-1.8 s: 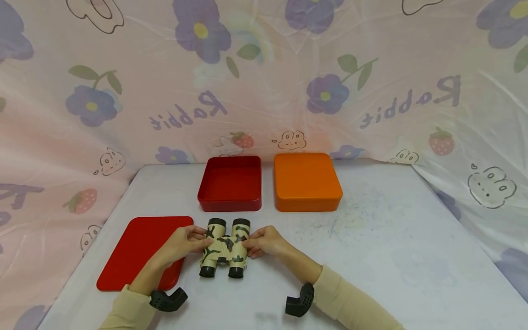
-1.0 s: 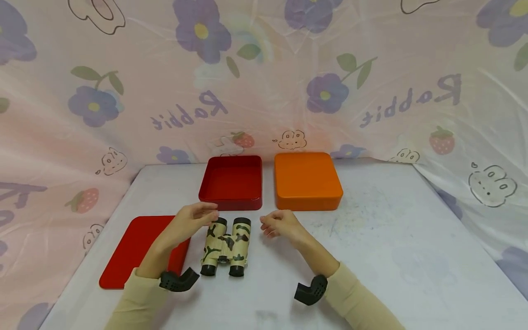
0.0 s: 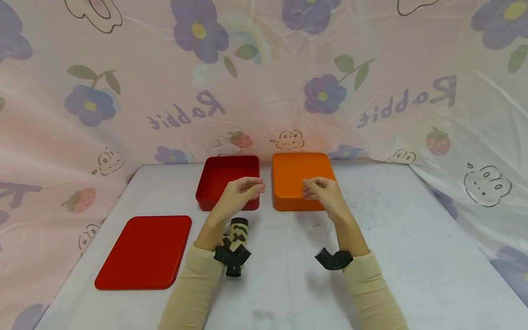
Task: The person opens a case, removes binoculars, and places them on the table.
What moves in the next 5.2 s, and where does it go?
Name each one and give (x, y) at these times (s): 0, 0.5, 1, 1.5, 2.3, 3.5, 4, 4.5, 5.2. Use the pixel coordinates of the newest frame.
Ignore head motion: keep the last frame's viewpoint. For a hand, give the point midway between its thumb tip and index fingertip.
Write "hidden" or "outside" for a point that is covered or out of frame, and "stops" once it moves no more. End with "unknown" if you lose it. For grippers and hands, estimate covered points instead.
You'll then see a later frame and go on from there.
left hand: (264, 185) (274, 174) (279, 170) (277, 175) (277, 182) stops
right hand: (306, 183) (325, 173) (343, 170) (349, 174) (339, 180) stops

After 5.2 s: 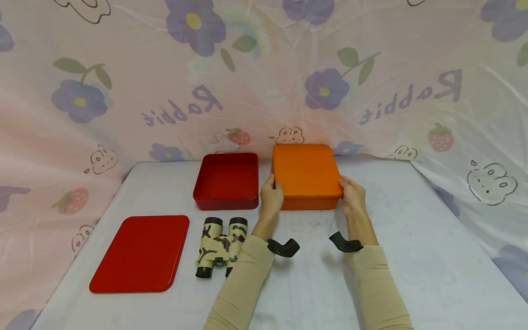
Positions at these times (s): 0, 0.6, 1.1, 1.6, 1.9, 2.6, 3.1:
orange square lid: (307, 170) (308, 170) (309, 167) (311, 166) (316, 169) (322, 175) (326, 181)
left hand: (277, 178) (279, 177) (279, 174) (280, 173) (286, 175) (291, 181) (296, 187)
right hand: (343, 177) (346, 176) (347, 174) (348, 173) (353, 177) (359, 179) (363, 182)

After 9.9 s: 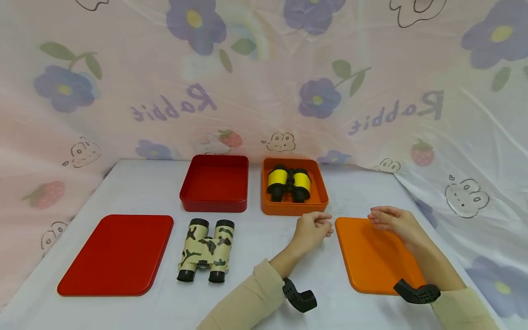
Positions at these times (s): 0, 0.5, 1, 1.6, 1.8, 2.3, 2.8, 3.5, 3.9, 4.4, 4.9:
left hand: (334, 222) (310, 196) (292, 181) (280, 171) (279, 169) (275, 168) (279, 170) (278, 174) (278, 175) stops
right hand: (375, 212) (348, 193) (329, 184) (318, 179) (317, 179) (312, 178) (310, 181) stops

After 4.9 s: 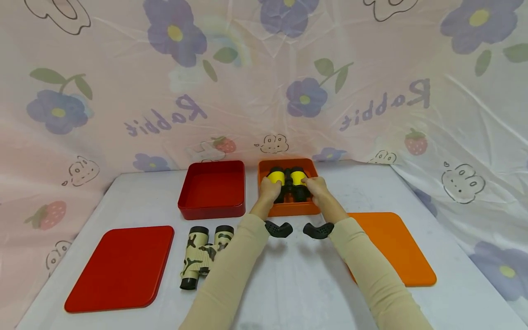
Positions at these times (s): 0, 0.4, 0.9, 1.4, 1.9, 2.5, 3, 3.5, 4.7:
yellow and black binoculars: (288, 183) (288, 183) (289, 180) (290, 174) (291, 174) (291, 173) (292, 179) (294, 184) (299, 194)
left hand: (276, 180) (275, 180) (277, 178) (277, 173) (279, 174) (276, 172) (276, 178) (276, 182) (281, 190)
right hand: (307, 181) (305, 180) (310, 176) (312, 169) (313, 170) (314, 170) (318, 173) (318, 177) (325, 187)

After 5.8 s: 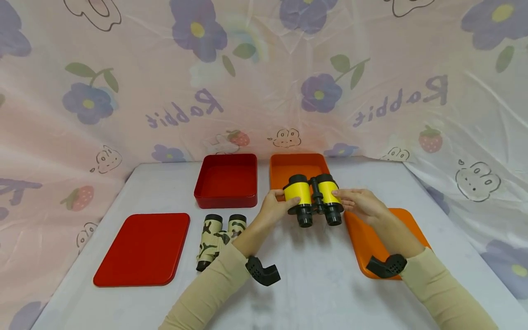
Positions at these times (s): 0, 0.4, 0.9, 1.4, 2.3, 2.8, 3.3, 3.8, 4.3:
yellow and black binoculars: (314, 199) (313, 203) (313, 209) (312, 214) (312, 226) (310, 231) (309, 236) stops
left hand: (294, 195) (294, 200) (293, 206) (293, 211) (293, 225) (292, 231) (291, 235) stops

